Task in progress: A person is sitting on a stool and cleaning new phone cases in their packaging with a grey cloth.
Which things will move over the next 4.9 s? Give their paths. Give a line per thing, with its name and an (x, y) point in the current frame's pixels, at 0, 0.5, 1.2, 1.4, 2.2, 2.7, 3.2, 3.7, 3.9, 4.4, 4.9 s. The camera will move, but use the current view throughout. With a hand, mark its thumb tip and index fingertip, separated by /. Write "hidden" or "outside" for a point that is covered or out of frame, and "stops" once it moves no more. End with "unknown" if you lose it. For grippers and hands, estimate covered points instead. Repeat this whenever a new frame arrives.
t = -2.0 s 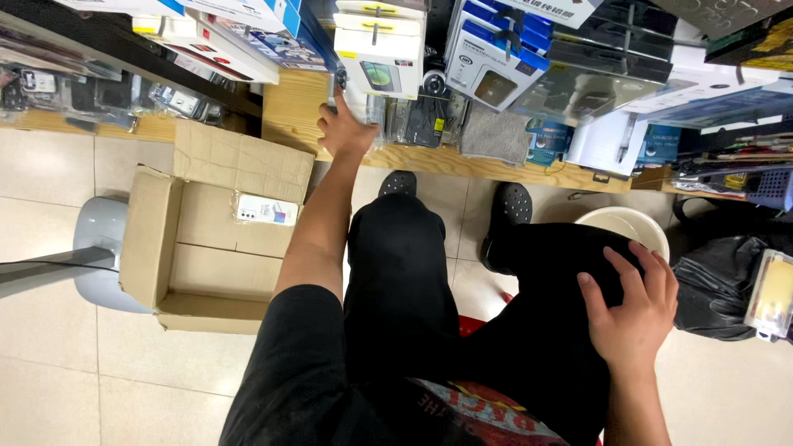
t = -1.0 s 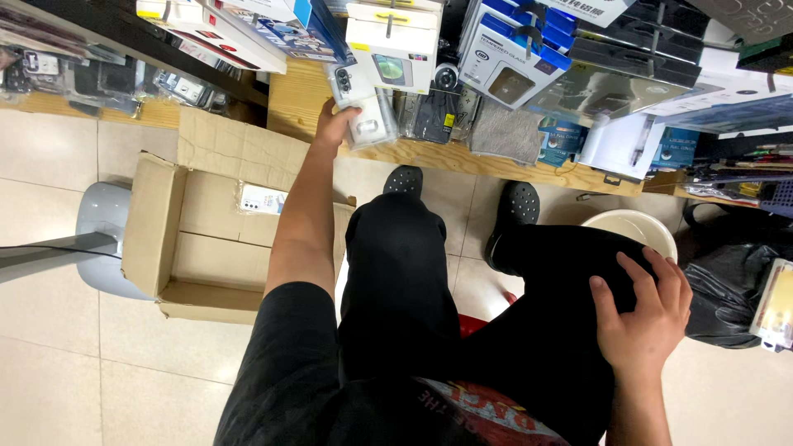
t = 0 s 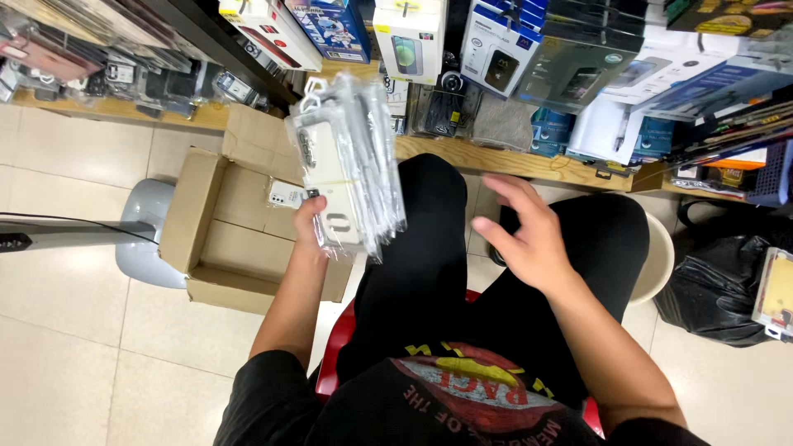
stack of plastic-wrapped phone cases: (347, 167) (485, 197) (529, 149) (569, 139) (622, 127) (584, 139) (505, 167) (410, 198) (412, 186) (386, 163) (254, 156)
left hand: (326, 197)/(337, 191) (468, 220)/(437, 179) (480, 250)/(442, 268) (471, 226)/(447, 231) (478, 152)/(476, 158) (485, 171)/(478, 176) (496, 194)/(462, 113) (418, 251)/(347, 160) (411, 245)/(353, 165) (375, 182)/(336, 142) (238, 174)/(274, 132)
right hand: (473, 223)/(483, 182) (501, 163)/(483, 152) (577, 124)/(543, 123) (623, 121)/(590, 110) (677, 129)/(657, 101) (624, 128)/(615, 121) (512, 167)/(559, 115) (414, 246)/(460, 150) (418, 237)/(442, 172) (460, 229)/(446, 141) (417, 185)/(414, 157)

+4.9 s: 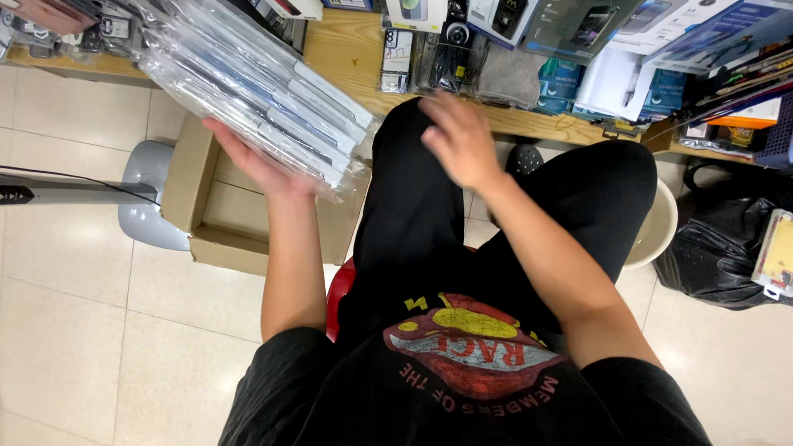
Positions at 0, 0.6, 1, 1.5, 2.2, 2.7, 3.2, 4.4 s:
stack of plastic-wrapped phone cases: (258, 97) (299, 118) (351, 131) (471, 132) (481, 132) (359, 78) (368, 81) (403, 48)
white phone case in clear box: hidden hidden hidden (471, 136) (481, 131) (600, 93) (541, 134) (512, 31)
clear plastic sleeve: hidden hidden hidden hidden (481, 131) (600, 93) (541, 134) (514, 28)
left hand: (242, 113)/(278, 73) (276, 127)/(320, 94) (308, 121)/(355, 92) (451, 102)/(451, 93) (444, 110)/(449, 92) (327, 78)/(335, 77) (362, 72)/(334, 70) (503, 20)/outside
right hand: (425, 132)/(421, 106) (448, 139)/(450, 108) (457, 137)/(462, 120) (489, 162)/(523, 107) (507, 147)/(521, 128) (621, 128)/(618, 104) (562, 158)/(563, 146) (536, 75)/(539, 55)

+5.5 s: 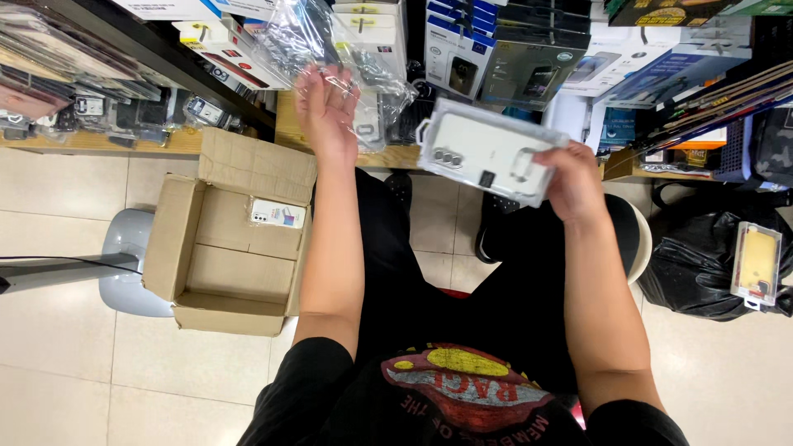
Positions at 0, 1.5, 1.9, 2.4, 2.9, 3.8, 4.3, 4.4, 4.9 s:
white phone case in clear box: (491, 154) (480, 84) (427, 119) (374, 104) (371, 99) (453, 117) (425, 84) (416, 81) (459, 105)
clear plastic sleeve: (337, 64) (419, 110) hidden hidden hidden (408, 99) stops
grey cloth: (478, 123) (478, 123) (478, 123) (478, 123) (483, 131) (478, 55) (425, 126) (423, 135) (532, 61)
left hand: (314, 76)/(314, 70) (425, 125)/(422, 130) (377, 112)/(436, 68) (314, 99)/(379, 49) (314, 89)/(378, 44) (433, 68)/(458, 68) (381, 50)/(447, 42) (366, 53)/(426, 37) (438, 65)/(468, 64)
right hand: (534, 163)/(532, 146) (508, 121)/(509, 127) (462, 165)/(450, 163) (487, 134)/(484, 154) (496, 150)/(496, 154) (433, 114)/(461, 44) (400, 189)/(387, 148) (405, 195)/(389, 160) (559, 104)/(547, 84)

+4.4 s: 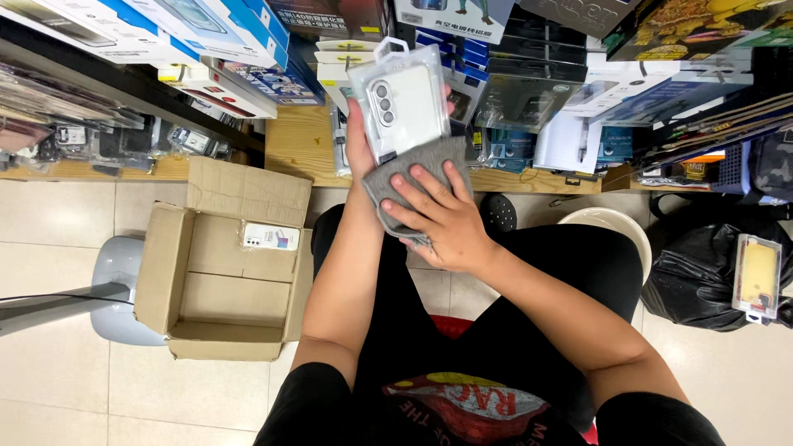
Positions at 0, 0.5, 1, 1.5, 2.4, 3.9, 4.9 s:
white phone case in clear box: (406, 121) (452, 144) (447, 174) (409, 125) (463, 177) (382, 146) (465, 193)
grey cloth: (415, 186) (534, 102) (494, 130) (444, 226) (566, 182) (480, 238) (496, 211)
left hand: (353, 97)/(415, 76) (428, 109)/(459, 99) (430, 124)/(462, 114) (357, 106)/(415, 76) (422, 142)/(453, 129) (320, 130)/(359, 98) (429, 160)/(484, 149)
right hand: (399, 240)/(381, 205) (556, 147)/(542, 121) (440, 194)/(431, 141) (425, 264)/(403, 231) (527, 207)/(522, 151) (482, 222)/(458, 197) (426, 253)/(417, 202)

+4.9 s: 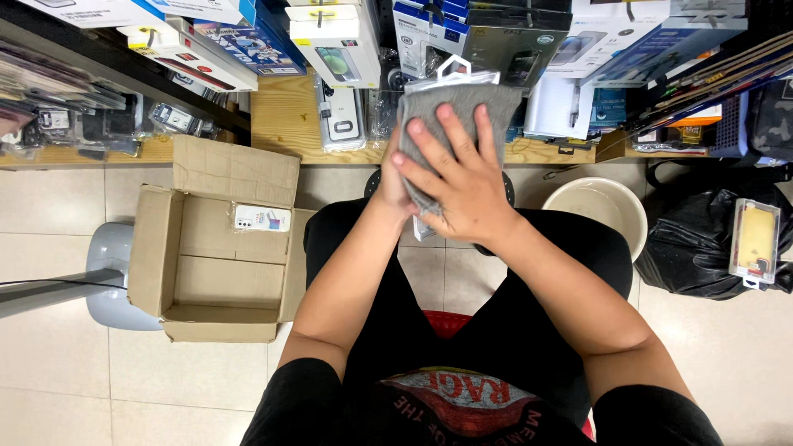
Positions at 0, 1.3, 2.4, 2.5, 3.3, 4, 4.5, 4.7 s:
white phone case in clear box: (444, 149) (443, 174) (447, 140) (435, 122) (349, 104) (436, 172) (367, 102) (347, 105)
grey cloth: (456, 139) (468, 125) (474, 104) (461, 105) (457, 170) (457, 117) (402, 181) (466, 163)
left hand: (404, 115)/(461, 102) (423, 137)/(464, 125) (452, 118)/(424, 65) (441, 116)/(418, 64) (293, 76)/(325, 57) (412, 112)/(448, 126) (303, 83)/(378, 39) (277, 98)/(321, 47)
right hand: (403, 210)/(391, 156) (449, 196)/(431, 138) (458, 147)/(462, 89) (447, 148)/(452, 96) (473, 172)/(471, 201) (424, 189)/(418, 130) (410, 227)/(380, 196) (479, 169)/(470, 144)

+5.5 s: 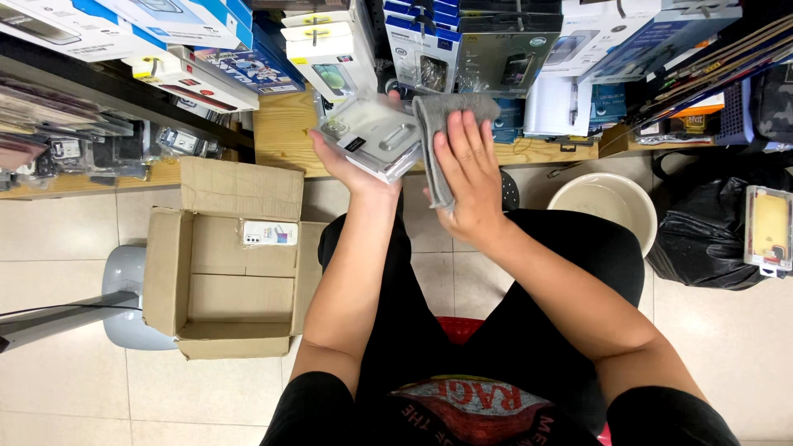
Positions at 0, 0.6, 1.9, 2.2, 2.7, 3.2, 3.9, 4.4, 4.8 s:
white phone case in clear box: (372, 134) (375, 138) (372, 115) (409, 132) (460, 148) (464, 146) (404, 117) (476, 157) (432, 124)
grey cloth: (452, 139) (460, 137) (411, 187) (464, 163) (502, 109) (501, 103) (470, 145) (511, 105) (489, 126)
left hand: (313, 132)/(362, 99) (311, 131)/(360, 91) (306, 116)/(377, 64) (397, 169)/(403, 85) (486, 197)/(460, 103) (484, 184)/(473, 107) (441, 136)/(394, 80) (496, 195)/(485, 119) (461, 159)/(426, 86)
right hand: (423, 192)/(432, 135) (455, 167)/(458, 123) (395, 246)/(380, 205) (499, 139)/(485, 134) (517, 147)/(510, 117) (522, 136)/(500, 103) (490, 170)/(477, 142) (542, 128)/(514, 99) (532, 135)/(507, 119)

